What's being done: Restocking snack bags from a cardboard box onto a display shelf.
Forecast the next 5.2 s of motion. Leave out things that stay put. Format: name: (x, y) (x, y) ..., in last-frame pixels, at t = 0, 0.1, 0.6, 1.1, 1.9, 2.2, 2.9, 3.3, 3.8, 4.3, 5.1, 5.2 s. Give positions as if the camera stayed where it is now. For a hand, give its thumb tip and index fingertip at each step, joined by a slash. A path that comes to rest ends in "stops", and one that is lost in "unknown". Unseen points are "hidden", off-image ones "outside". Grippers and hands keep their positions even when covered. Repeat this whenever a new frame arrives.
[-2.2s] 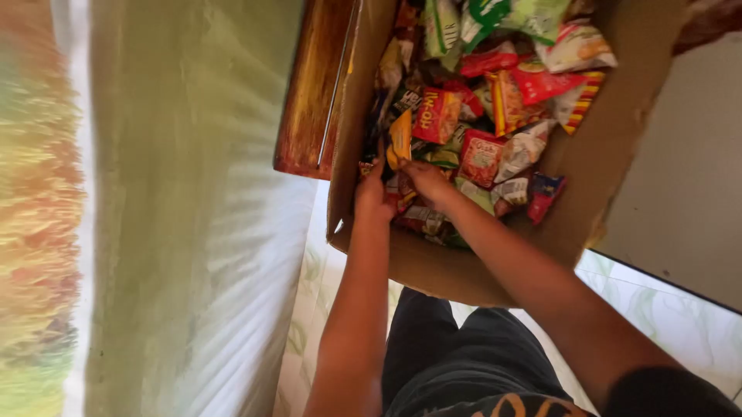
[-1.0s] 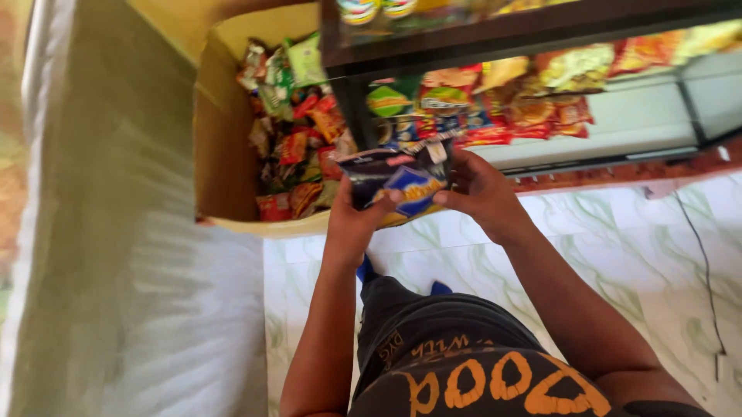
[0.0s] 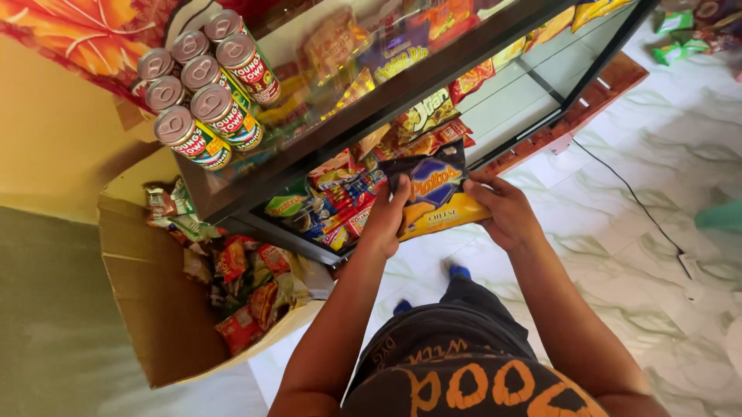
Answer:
dark and yellow Piattos cheese bag: (435, 191) (437, 182) (439, 113) (419, 36) (392, 5) (377, 2) (384, 1) stops
red Ri-Chee snack bag: hidden hidden hidden hidden hidden hidden hidden hidden (214, 296) (256, 300) (238, 298) (223, 293)
left hand: (402, 177)/(406, 175) (403, 166)/(415, 166) (399, 131)/(398, 126) (400, 88)/(395, 72) (388, 42)/(355, 31) (386, 49)/(370, 38) (380, 136)/(377, 132) (293, 228)/(293, 221) (186, 299)/(186, 297) (219, 281)/(228, 283) (230, 303)/(225, 316) (196, 306)/(224, 304)
right hand: (472, 183)/(468, 176) (474, 173)/(469, 164) (481, 86)/(464, 80) (457, 59)/(457, 32) (422, 20)/outside (429, 17)/outside (439, 106)/(435, 98) (326, 218)/(314, 210) (226, 279)/(220, 274) (272, 295)/(269, 295) (231, 298)/(237, 292) (224, 296)/(226, 277)

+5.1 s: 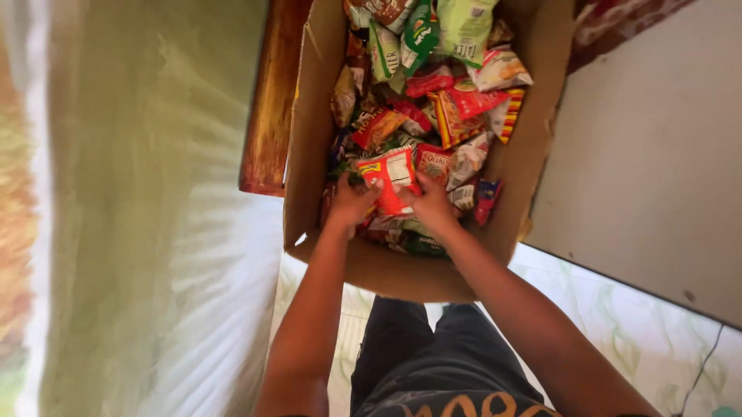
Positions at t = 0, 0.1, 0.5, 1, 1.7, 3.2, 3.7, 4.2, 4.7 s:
red Ri-Chee snack bag: (388, 180) (400, 184) (444, 269) (619, 336) outside outside outside outside outside
left hand: (381, 182)/(349, 174) (371, 179)/(379, 182) (426, 251)/(428, 227) (573, 317)/(562, 292) outside/(723, 353) outside outside outside outside
right hand: (395, 187)/(395, 176) (408, 196)/(422, 173) (478, 304)/(488, 266) (655, 340)/(642, 306) outside outside outside outside outside

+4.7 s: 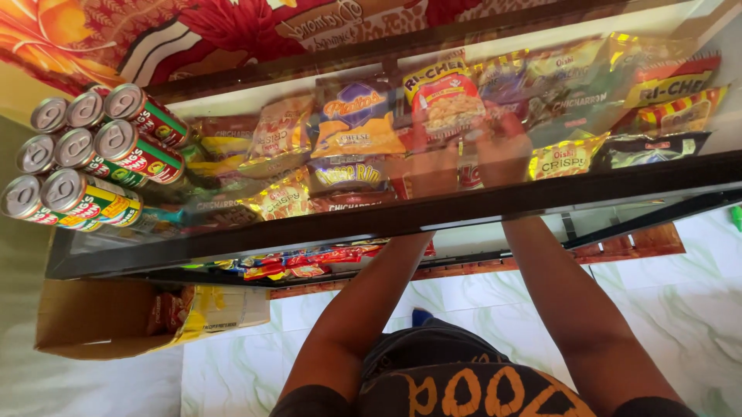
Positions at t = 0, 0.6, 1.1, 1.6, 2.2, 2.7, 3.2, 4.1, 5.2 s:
red Ri-Chee snack bag: (444, 100) (435, 100) (430, 122) stops
light green Tater Thins bag: hidden hidden hidden hidden (177, 322) (177, 322) (192, 306) (187, 313) (103, 399)
left hand: (453, 151)/(448, 150) (457, 164)/(450, 156) (461, 178)/(456, 168) (402, 265)/(403, 237) (154, 370)/(160, 354) (115, 353)/(122, 343) (181, 293)/(184, 295) (158, 309)/(174, 307) (61, 380)/(70, 368)
right hand: (477, 125)/(485, 107) (465, 130)/(475, 124) (466, 136)/(491, 117) (422, 271)/(441, 246) (173, 382)/(165, 367) (154, 362)/(153, 355) (181, 299)/(181, 292) (182, 299)/(184, 287) (119, 380)/(129, 366)

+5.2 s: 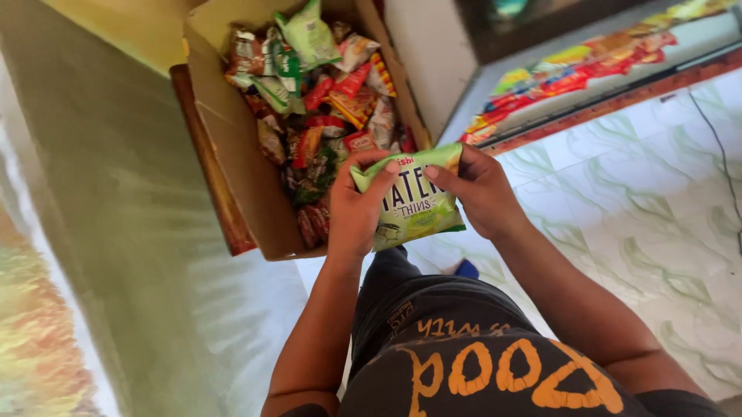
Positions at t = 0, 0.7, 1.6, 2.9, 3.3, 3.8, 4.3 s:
light green Tater Thins bag: (412, 197) (568, 231) (666, 168) outside outside outside outside
left hand: (392, 166)/(387, 158) (522, 176)/(527, 190) (646, 184)/(612, 158) outside outside outside outside
right hand: (432, 175)/(430, 164) (617, 187)/(597, 188) (692, 197)/(685, 169) outside outside outside outside

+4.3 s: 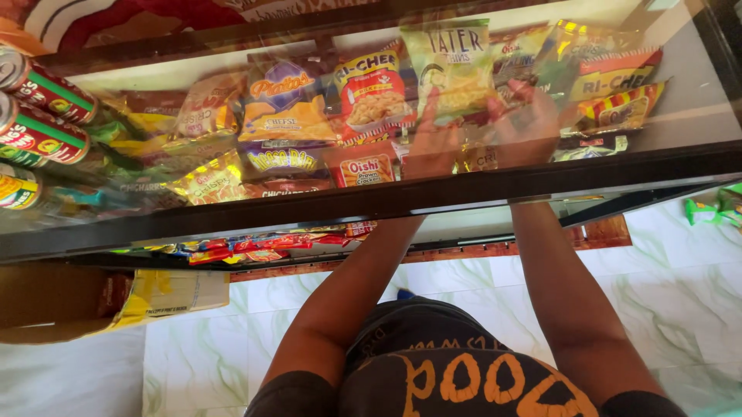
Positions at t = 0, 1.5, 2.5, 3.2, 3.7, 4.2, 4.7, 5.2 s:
light green Tater Thins bag: (452, 67) (448, 82) stops
dark green Mang Juan chicharron bag: (110, 268) (110, 268) (110, 268) (144, 259) (108, 281) (39, 296) (88, 338) (169, 388)
left hand: (456, 138)/(453, 106) (386, 210)/(384, 202) (24, 344)/(31, 331) (110, 276)/(113, 271) (98, 273)/(82, 270) (2, 300)/(14, 284) (54, 349)/(82, 321) (136, 405)/(164, 368)
right hand: (491, 112)/(512, 88) (399, 232)/(405, 208) (83, 311)/(75, 298) (164, 254)/(181, 244) (114, 266)/(112, 262) (49, 278)/(61, 277) (106, 323)/(110, 324) (196, 385)/(209, 377)

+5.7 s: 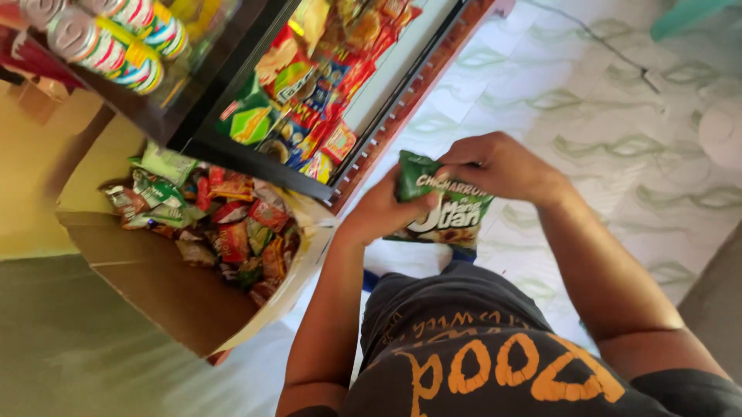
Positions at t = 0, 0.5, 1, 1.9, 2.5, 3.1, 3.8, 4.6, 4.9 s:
dark green Mang Juan chicharron bag: (441, 205) (487, 133) (585, 3) outside outside outside outside hidden hidden
left hand: (431, 193)/(419, 158) (475, 125)/(467, 122) (544, 47)/(524, 39) outside outside outside outside (411, 144)/(397, 146) (358, 207)/(347, 208)
right hand: (450, 177)/(439, 171) (529, 141)/(519, 129) (631, 17)/(612, 29) outside outside outside outside (431, 111)/(410, 95) (378, 159)/(355, 151)

